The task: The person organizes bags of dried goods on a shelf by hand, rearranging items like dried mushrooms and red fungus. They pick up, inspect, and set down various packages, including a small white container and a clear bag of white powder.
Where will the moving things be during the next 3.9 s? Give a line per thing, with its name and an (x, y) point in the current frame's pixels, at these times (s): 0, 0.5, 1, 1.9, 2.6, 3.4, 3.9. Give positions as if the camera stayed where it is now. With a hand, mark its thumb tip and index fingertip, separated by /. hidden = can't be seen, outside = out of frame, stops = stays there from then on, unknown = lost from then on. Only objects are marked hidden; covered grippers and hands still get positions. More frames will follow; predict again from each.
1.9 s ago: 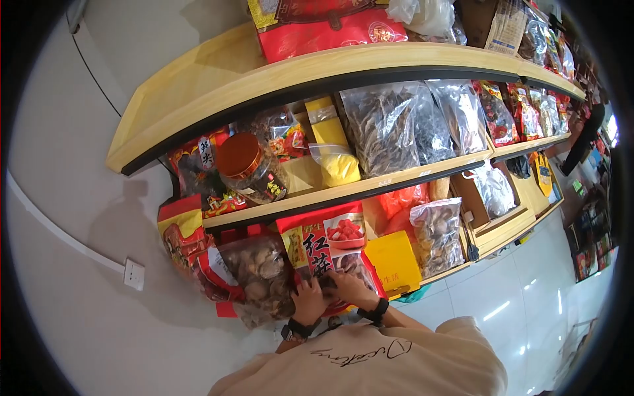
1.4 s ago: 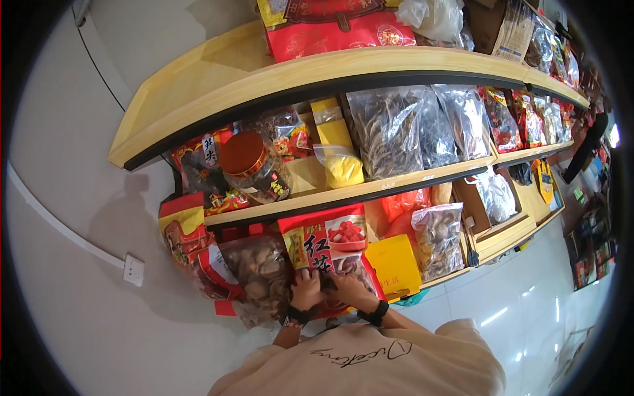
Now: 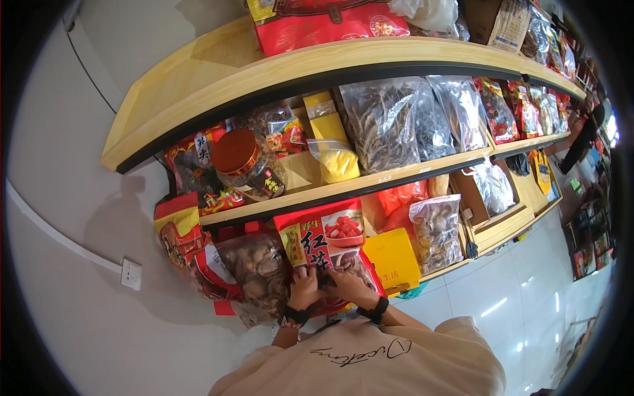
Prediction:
left hand: (328, 293)/(312, 273) (328, 294)/(311, 273) (325, 294)/(311, 272) (326, 294)/(312, 272) (334, 302)/(323, 279) (334, 296)/(323, 278) (291, 238)/(285, 212)
right hand: (325, 289)/(326, 272) (326, 288)/(326, 272) (326, 288)/(326, 273) (327, 288)/(326, 274) (358, 288)/(354, 274) (356, 290)/(354, 270) (360, 280)/(357, 260)

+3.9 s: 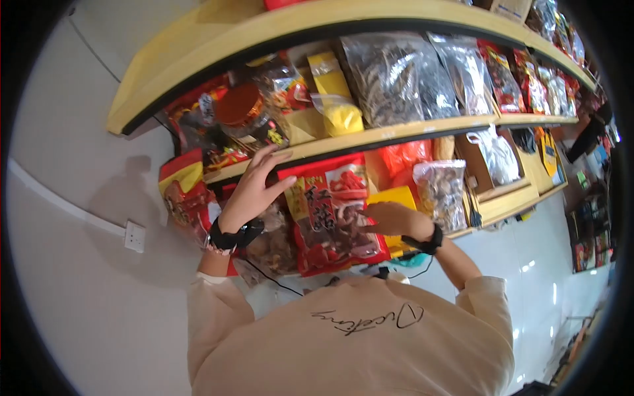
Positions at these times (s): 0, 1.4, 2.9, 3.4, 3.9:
red and yellow printed package: (282, 3) outside hidden hidden (356, 176)
left hand: (292, 181)/(287, 155) outside unknown
right hand: (362, 231)/(359, 211) outside unknown

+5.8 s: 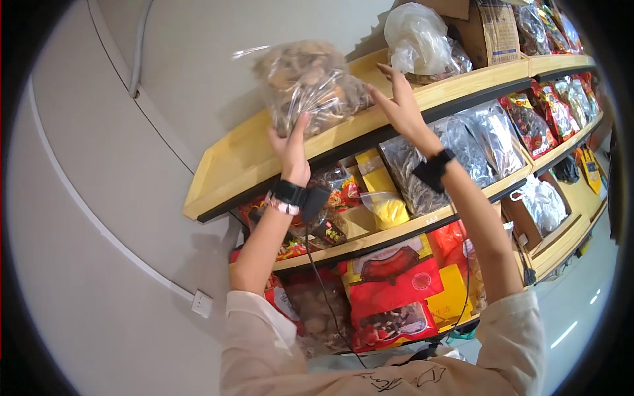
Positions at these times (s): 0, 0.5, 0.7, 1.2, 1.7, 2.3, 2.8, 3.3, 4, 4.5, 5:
clear zip bag of light brown dried mushrooms: (309, 89) (305, 181) (337, 223) (383, 274) (391, 282) (392, 280) (388, 285) (396, 285) (390, 282) stops
left hand: (305, 113)/(286, 110) (309, 258)/(273, 237) (342, 303)/(305, 284) (378, 337)/(356, 317) (376, 327)/(364, 317) (376, 329)/(362, 311) (375, 324)/(351, 315) (406, 317)/(384, 306) (409, 312)/(383, 296) (366, 277)/(353, 263) (409, 121)/(403, 113)
right hand: (368, 91)/(379, 69) (388, 197)/(383, 183) (404, 266)/(401, 255) (429, 313)/(429, 302) (438, 310)/(437, 309) (436, 311)/(435, 316) (461, 316)/(465, 310) (508, 327)/(510, 322) (487, 322)/(491, 316) (498, 210)/(495, 194) (427, 66)/(443, 40)

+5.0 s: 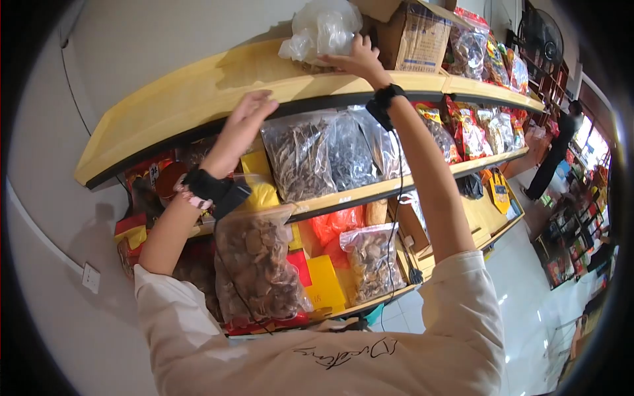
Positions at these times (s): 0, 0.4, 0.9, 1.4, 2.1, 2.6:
translucent white plastic bag: (323, 32) (306, 20) (248, 95) (386, 218) (371, 234) (337, 248)
left hand: (271, 104)/(273, 97) (270, 79)/(247, 69) (233, 96)/(246, 85) (340, 251)/(317, 224) (349, 245)/(351, 246) (344, 261)/(329, 256)
right hand: (324, 57)/(355, 37) (305, 31)/(318, 25) (335, 64)/(326, 20) (408, 235)/(401, 213) (388, 255)/(387, 237) (350, 263)/(346, 258)

